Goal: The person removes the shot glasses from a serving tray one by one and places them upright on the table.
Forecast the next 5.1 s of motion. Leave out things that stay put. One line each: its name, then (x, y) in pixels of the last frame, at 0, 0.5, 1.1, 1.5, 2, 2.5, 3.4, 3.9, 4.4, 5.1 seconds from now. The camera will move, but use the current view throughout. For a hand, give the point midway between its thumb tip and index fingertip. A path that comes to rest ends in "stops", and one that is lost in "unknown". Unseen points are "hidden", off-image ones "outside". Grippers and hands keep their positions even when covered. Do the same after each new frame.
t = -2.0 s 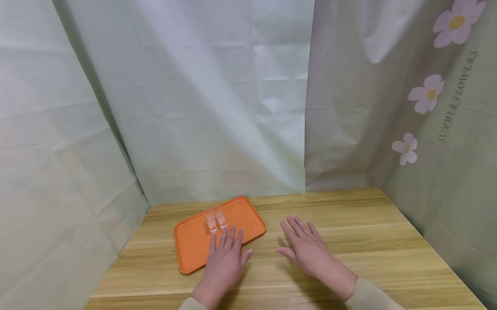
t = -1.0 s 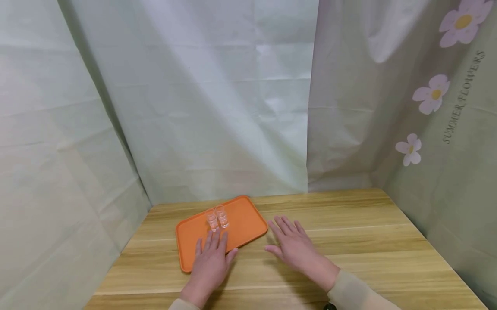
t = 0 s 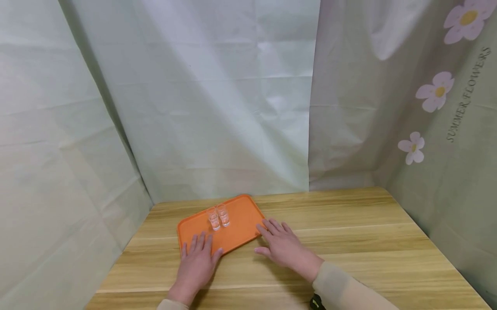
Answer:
orange serving tray: (222, 231) (222, 231) (222, 231) (222, 230) (225, 231) (229, 230) (239, 231) (245, 232) (250, 232) (255, 232)
clear shot glass: (222, 213) (222, 213) (222, 213) (222, 212) (225, 213) (229, 213) (240, 213) (247, 213) (252, 213) (257, 214)
clear shot glass: (225, 220) (225, 220) (225, 220) (225, 220) (228, 221) (232, 221) (241, 222) (248, 224) (252, 224) (258, 224)
clear shot glass: (213, 216) (213, 216) (213, 216) (213, 216) (215, 215) (219, 215) (230, 214) (236, 215) (241, 214) (247, 215)
clear shot glass: (216, 224) (216, 224) (216, 224) (215, 223) (218, 224) (222, 224) (231, 225) (237, 225) (242, 225) (247, 225)
left hand: (207, 243) (199, 245) (195, 247) (195, 248) (196, 247) (199, 247) (208, 246) (214, 246) (217, 245) (223, 246)
right hand: (248, 239) (245, 240) (245, 243) (244, 243) (247, 247) (251, 251) (261, 260) (267, 264) (270, 268) (274, 271)

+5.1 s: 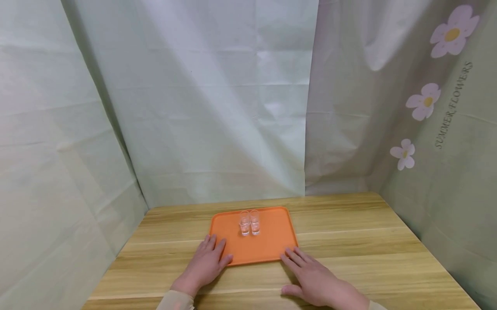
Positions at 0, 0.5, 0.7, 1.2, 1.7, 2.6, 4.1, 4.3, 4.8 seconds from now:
clear shot glass: (255, 218) (258, 218) (260, 218) (262, 219) (261, 218) (261, 218) (262, 218) (263, 217) (268, 217)
left hand: (220, 250) (223, 249) (225, 249) (227, 249) (219, 243) (208, 244) stops
right hand: (272, 275) (275, 276) (277, 277) (279, 278) (279, 253) (271, 215) (254, 215) (254, 216) (258, 215)

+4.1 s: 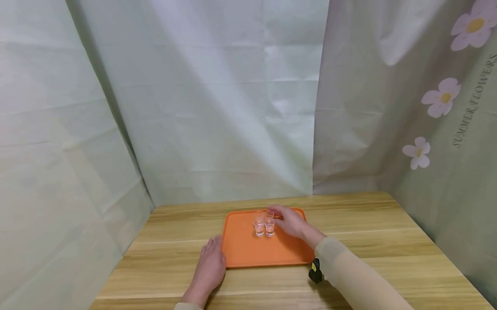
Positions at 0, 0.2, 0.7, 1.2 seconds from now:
clear shot glass: (269, 218) (270, 217) (276, 217) (292, 216)
right hand: (261, 215) (260, 216) (265, 215) (282, 213)

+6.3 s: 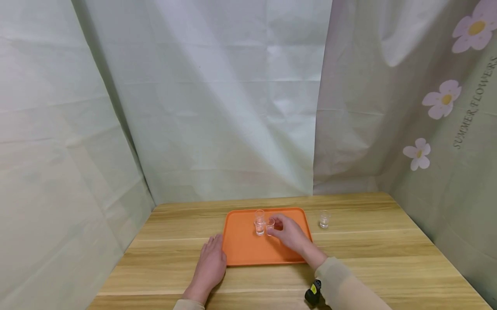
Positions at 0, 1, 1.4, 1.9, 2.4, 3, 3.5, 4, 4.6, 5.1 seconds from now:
clear shot glass: (270, 228) (277, 228) (289, 228) (307, 228) (326, 224) (338, 220) (337, 220) stops
right hand: (260, 227) (267, 226) (279, 227) (296, 226) (315, 222) (328, 217) (328, 217) (327, 219) (328, 217) (328, 207)

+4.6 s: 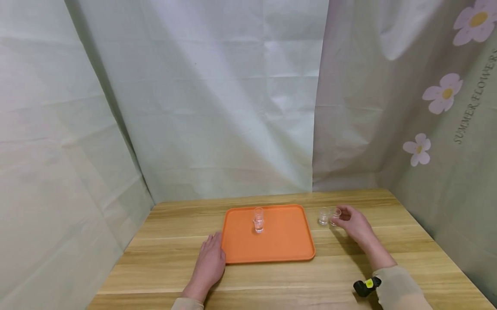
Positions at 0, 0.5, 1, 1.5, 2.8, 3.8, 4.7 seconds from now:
clear shot glass: (259, 214) (259, 214) (259, 214) (259, 214) (259, 214) (260, 215) (277, 216)
right hand: (327, 214) (327, 204) (306, 202) (281, 208) (255, 211) (250, 215) (266, 215)

